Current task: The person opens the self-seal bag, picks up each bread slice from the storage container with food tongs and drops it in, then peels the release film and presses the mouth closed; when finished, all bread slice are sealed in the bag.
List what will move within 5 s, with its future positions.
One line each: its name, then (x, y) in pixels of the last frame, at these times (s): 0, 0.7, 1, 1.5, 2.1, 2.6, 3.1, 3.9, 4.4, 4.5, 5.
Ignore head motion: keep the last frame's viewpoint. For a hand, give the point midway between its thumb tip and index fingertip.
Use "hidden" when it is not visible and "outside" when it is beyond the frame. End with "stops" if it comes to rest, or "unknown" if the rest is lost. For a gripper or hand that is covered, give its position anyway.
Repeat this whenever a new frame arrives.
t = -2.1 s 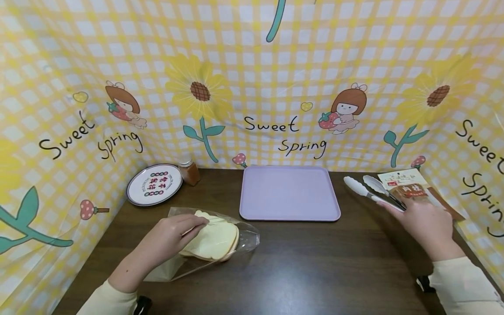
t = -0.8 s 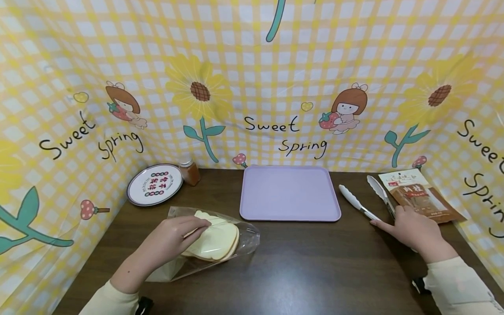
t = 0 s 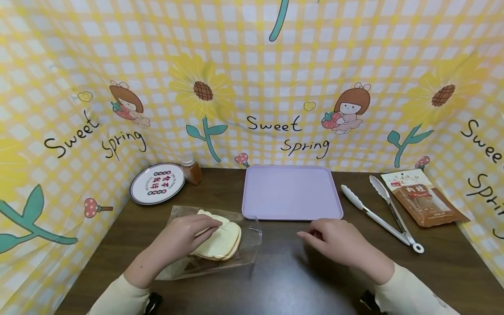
left hand: (212, 227) (236, 216) (240, 211) (247, 209) stops
right hand: (296, 237) (262, 218) (259, 215) (255, 211) (251, 209) (252, 211) stops

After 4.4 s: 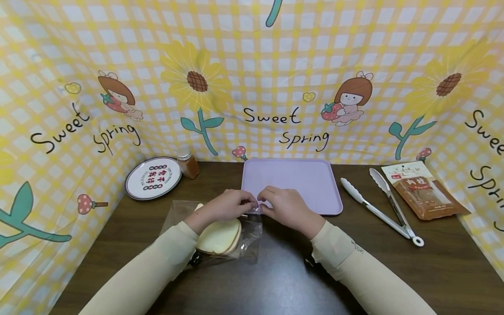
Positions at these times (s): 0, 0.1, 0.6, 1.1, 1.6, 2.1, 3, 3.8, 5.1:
right hand: (252, 203) (251, 203) (253, 207) (250, 209) (252, 210) (256, 212) (261, 214) (264, 221) (267, 224)

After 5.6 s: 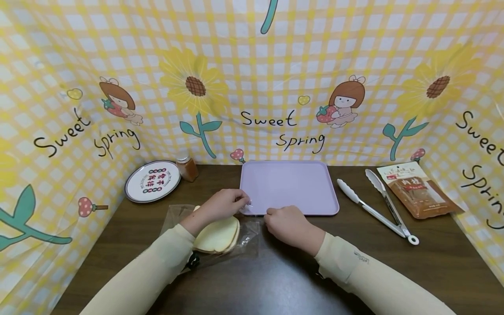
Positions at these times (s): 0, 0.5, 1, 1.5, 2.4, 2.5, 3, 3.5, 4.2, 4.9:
thin clear release film strip: (259, 216) (262, 216) (263, 229) (265, 240) (266, 246) (266, 246) (266, 247) (269, 246) (278, 245) (307, 248)
left hand: (242, 202) (241, 200) (239, 199) (238, 197) (235, 196) (235, 196) (234, 196) (234, 196) (233, 195) (233, 191)
right hand: (262, 223) (263, 229) (268, 238) (274, 246) (278, 246) (277, 246) (280, 248) (283, 247) (293, 241) (323, 230)

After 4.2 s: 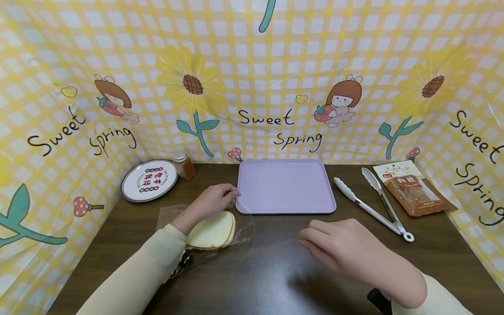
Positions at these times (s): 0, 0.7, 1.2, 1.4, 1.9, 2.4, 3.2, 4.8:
clear self-seal bag with bread slices: (210, 231) (210, 231) (209, 231) (209, 232) (210, 231) (210, 231) (210, 223) (240, 247)
thin clear release film strip: (277, 243) (305, 247) (313, 244) (308, 249) stops
left hand: (231, 194) (231, 190) (228, 193) (228, 195) (227, 198) (228, 198) (206, 179) (188, 203)
right hand: (291, 240) (320, 228) (329, 224) (308, 231) (230, 273) (223, 249) (229, 226) (274, 215)

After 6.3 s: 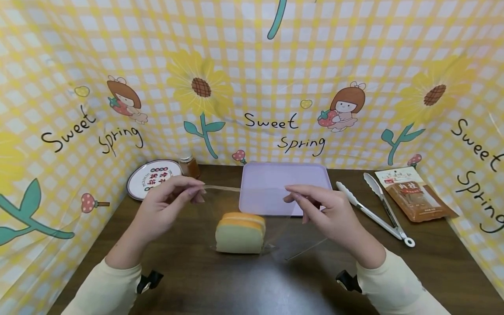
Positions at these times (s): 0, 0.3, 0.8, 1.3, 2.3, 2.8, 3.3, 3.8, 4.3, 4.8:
clear self-seal bag with bread slices: (241, 225) (239, 226) (236, 227) (233, 229) (233, 231) (233, 232) (232, 234) (229, 237) (230, 238) (234, 236)
left hand: (191, 189) (188, 189) (182, 191) (181, 196) (189, 203) (188, 205) (187, 209) stops
right hand: (281, 195) (279, 200) (275, 210) (274, 212) (267, 220) (268, 205) (232, 207) (198, 214) (200, 218) (228, 220)

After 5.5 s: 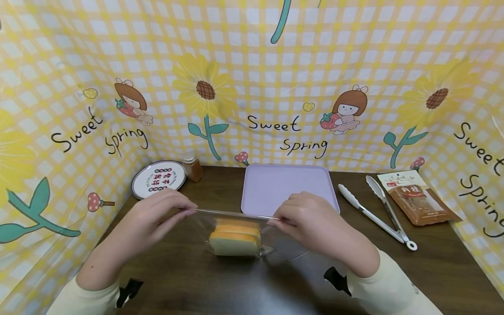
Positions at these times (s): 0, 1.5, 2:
clear self-seal bag with bread slices: (235, 234) (204, 237) hidden
left hand: (187, 211) (156, 191) unknown
right hand: (264, 223) (230, 197) unknown

